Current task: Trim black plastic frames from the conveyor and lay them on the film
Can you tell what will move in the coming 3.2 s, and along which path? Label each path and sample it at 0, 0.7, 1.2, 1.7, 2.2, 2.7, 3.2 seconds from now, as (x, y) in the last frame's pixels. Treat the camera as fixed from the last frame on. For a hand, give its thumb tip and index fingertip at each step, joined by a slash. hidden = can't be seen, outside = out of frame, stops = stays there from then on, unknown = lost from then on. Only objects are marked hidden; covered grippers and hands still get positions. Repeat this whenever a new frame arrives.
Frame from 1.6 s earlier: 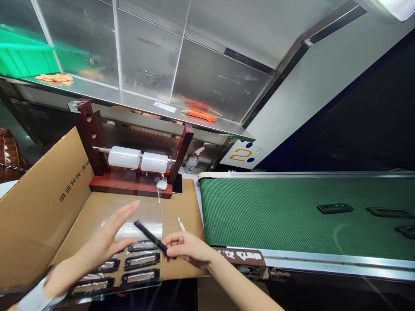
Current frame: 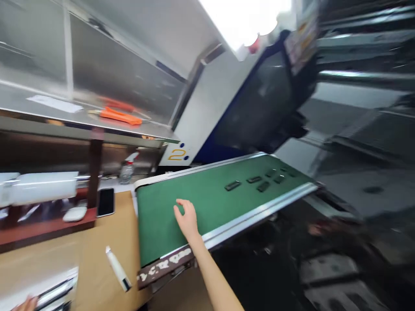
black plastic frame: (54, 294) (54, 294) (44, 297) (40, 299) (37, 301) (31, 306) (26, 305)
right hand: (178, 208)/(177, 203) (219, 183)/(228, 183) (80, 284)/(75, 274) (77, 286)/(75, 275) (72, 289)/(71, 276) (63, 294)/(59, 284) (62, 294)/(59, 278)

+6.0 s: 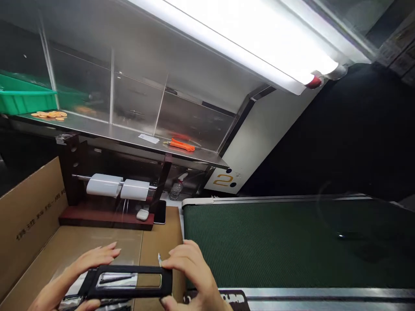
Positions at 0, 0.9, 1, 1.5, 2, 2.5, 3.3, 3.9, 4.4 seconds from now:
black plastic frame: (126, 282) (120, 270) (119, 269) (117, 264) (137, 263) (172, 243) (197, 235) (194, 244) (183, 249)
white utility knife: (160, 261) (166, 267) (167, 264) (171, 276) (189, 273) (217, 281) (240, 238) (229, 248) (223, 255)
right hand: (164, 295)/(163, 264) (168, 272)/(165, 271) (166, 265)/(162, 268) (183, 289)/(169, 271) (204, 282)/(187, 270) (214, 286)/(192, 271) (233, 245)/(224, 248) (226, 254)/(216, 256) (214, 265)/(206, 265)

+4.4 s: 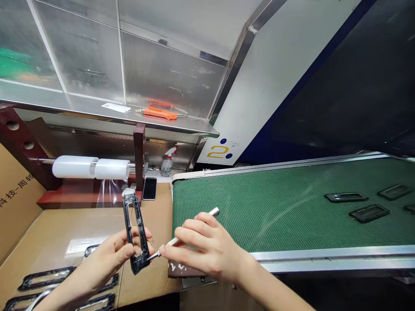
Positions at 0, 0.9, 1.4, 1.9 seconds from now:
black plastic frame: (136, 232) (100, 248) (61, 283) (69, 255)
white utility knife: (184, 234) (150, 238) (121, 241) (121, 241)
left hand: (133, 243)/(147, 234) (95, 250)/(115, 247) (52, 262)/(69, 290) (60, 237)/(60, 240)
right hand: (173, 245)/(161, 247) (147, 240)/(151, 223) (86, 273)/(85, 255) (76, 261)/(78, 248)

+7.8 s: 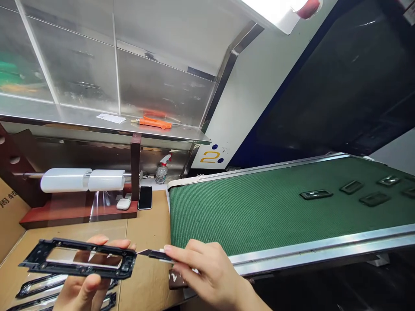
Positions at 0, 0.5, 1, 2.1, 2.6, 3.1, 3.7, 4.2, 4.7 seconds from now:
black plastic frame: hidden hidden (97, 258) (90, 256) (90, 256) (95, 249) (86, 276) (70, 298) (109, 246)
white utility knife: (163, 257) (172, 258) (186, 267) (168, 275) (166, 266) (148, 249) (131, 240) stops
right hand: (179, 264)/(165, 249) (185, 264)/(170, 250) (187, 279)/(166, 259) (181, 281)/(164, 265) (179, 271)/(164, 258) (149, 261)/(144, 239) (106, 288)/(116, 258) (99, 281)/(87, 305) (120, 253)/(120, 242)

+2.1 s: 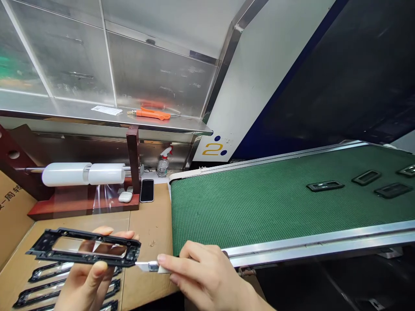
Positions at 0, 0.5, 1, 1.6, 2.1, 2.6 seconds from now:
black plastic frame: (86, 247) (85, 247) (91, 241) (81, 266) (66, 287) (112, 237)
white utility knife: (161, 267) (161, 259) (150, 240) (129, 231) stops
left hand: (103, 253)/(101, 230) (103, 254)/(101, 231) (95, 243)/(107, 226) (61, 283)/(74, 253) (32, 294)/(51, 269) unknown
right hand: (175, 273)/(158, 257) (173, 263)/(159, 250) (151, 251)/(145, 230) (101, 279)/(110, 249) (93, 272)/(84, 293) (123, 244)/(122, 234)

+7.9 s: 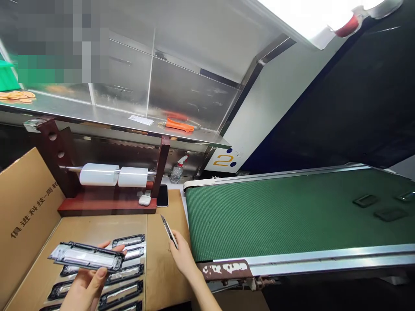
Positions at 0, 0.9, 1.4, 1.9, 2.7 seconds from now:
black plastic frame: (88, 257) (119, 254) (134, 240) (142, 289) (114, 243)
white utility knife: (170, 232) (181, 265) (198, 253) hidden hidden
left hand: (111, 259)/(109, 238) (136, 260)/(131, 241) (154, 243)/(144, 230) unknown
right hand: (172, 241)/(167, 233) (189, 271)/(173, 256) (192, 247)/(180, 235) (161, 279)/(153, 250) (125, 257)/(127, 240)

